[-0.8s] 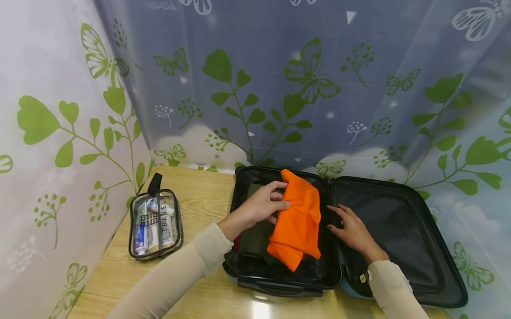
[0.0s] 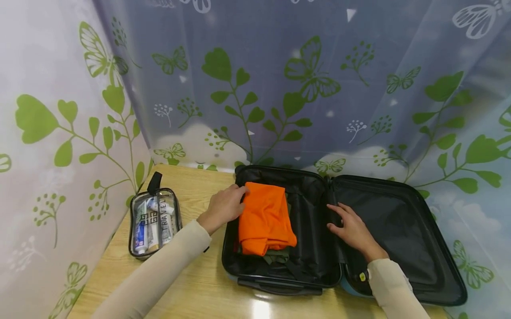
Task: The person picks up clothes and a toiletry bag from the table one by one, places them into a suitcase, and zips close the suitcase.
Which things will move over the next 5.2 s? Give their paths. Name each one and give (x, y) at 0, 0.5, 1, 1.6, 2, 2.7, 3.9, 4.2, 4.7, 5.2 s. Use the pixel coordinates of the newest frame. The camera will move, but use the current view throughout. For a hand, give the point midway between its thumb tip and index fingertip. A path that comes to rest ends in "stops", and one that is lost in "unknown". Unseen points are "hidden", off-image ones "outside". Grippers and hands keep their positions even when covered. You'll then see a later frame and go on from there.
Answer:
left hand: (247, 195) (243, 196) (224, 192) (203, 193) (192, 194) (166, 200) (150, 215) (149, 216) (145, 216) (145, 223)

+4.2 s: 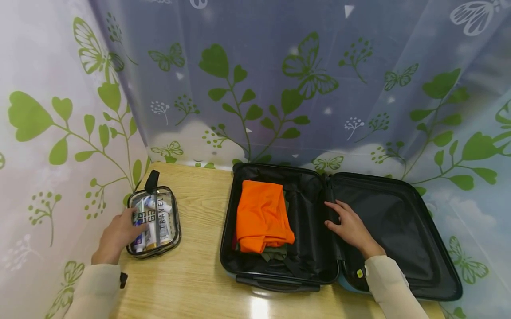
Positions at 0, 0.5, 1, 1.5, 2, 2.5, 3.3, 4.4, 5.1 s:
clear toiletry bag: (154, 222) (154, 222) (155, 221) (155, 221) (157, 220) (161, 217) (169, 215) (179, 191) (200, 183)
left hand: (147, 214) (142, 215) (142, 222) (140, 217) (142, 214) (146, 209) (155, 201) (162, 179) (183, 170)

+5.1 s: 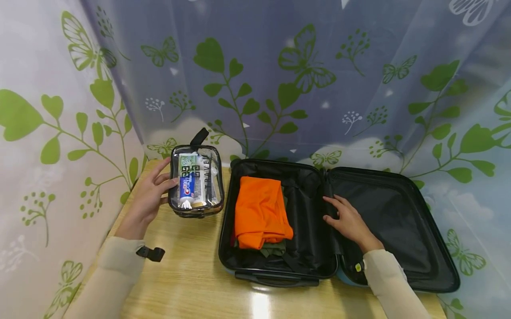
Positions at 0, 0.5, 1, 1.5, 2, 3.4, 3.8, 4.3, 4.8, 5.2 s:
clear toiletry bag: (196, 181) (218, 183) (236, 185) (250, 187) (262, 189) (295, 206) (300, 210) (304, 213) (307, 215) (308, 216)
left hand: (179, 168) (200, 167) (218, 168) (233, 170) (245, 170) (282, 183) (289, 187) (294, 190) (298, 192) (299, 194)

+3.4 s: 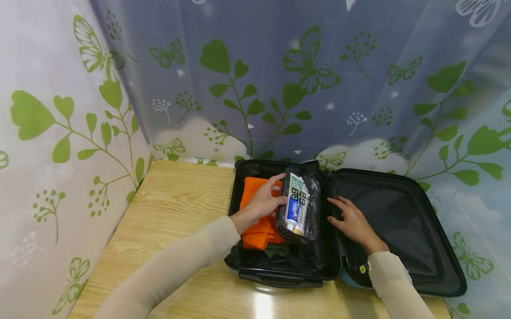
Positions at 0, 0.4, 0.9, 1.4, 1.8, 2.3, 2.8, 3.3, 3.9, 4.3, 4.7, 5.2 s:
clear toiletry bag: (299, 206) (304, 211) (308, 214) (311, 215) (312, 216) (310, 219) (305, 218) stops
left hand: (286, 183) (293, 187) (298, 190) (302, 193) (303, 194) (303, 198) (295, 203) (276, 199) (256, 196) (247, 198) (241, 197) (239, 200)

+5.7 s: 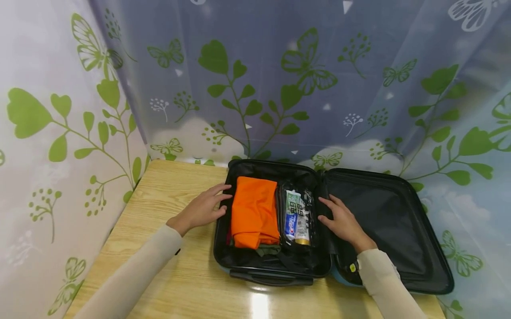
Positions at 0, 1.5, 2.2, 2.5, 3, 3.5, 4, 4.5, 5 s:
blue suitcase with black lining: (327, 226) (299, 222) (284, 221) stops
left hand: (231, 200) (205, 198) (190, 199) stops
right hand: (316, 204) (291, 201) (277, 200) (275, 198) (301, 198) (327, 201) (347, 204) (363, 209) (373, 211)

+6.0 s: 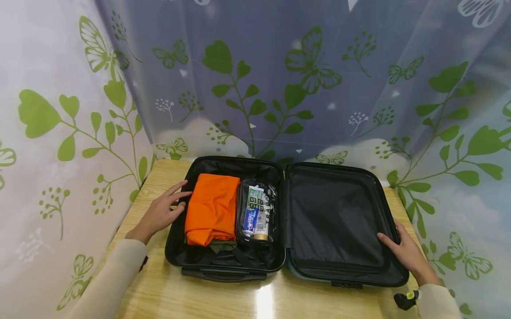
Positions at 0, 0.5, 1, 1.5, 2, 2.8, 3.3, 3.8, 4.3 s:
blue suitcase with black lining: (285, 221) (285, 221) (287, 220) (290, 218) (291, 215) (291, 210) (289, 206) (286, 203) (281, 201)
right hand: (379, 219) (378, 218) (386, 213) (395, 203) (401, 191) (394, 168) (379, 158) (357, 152) (328, 148)

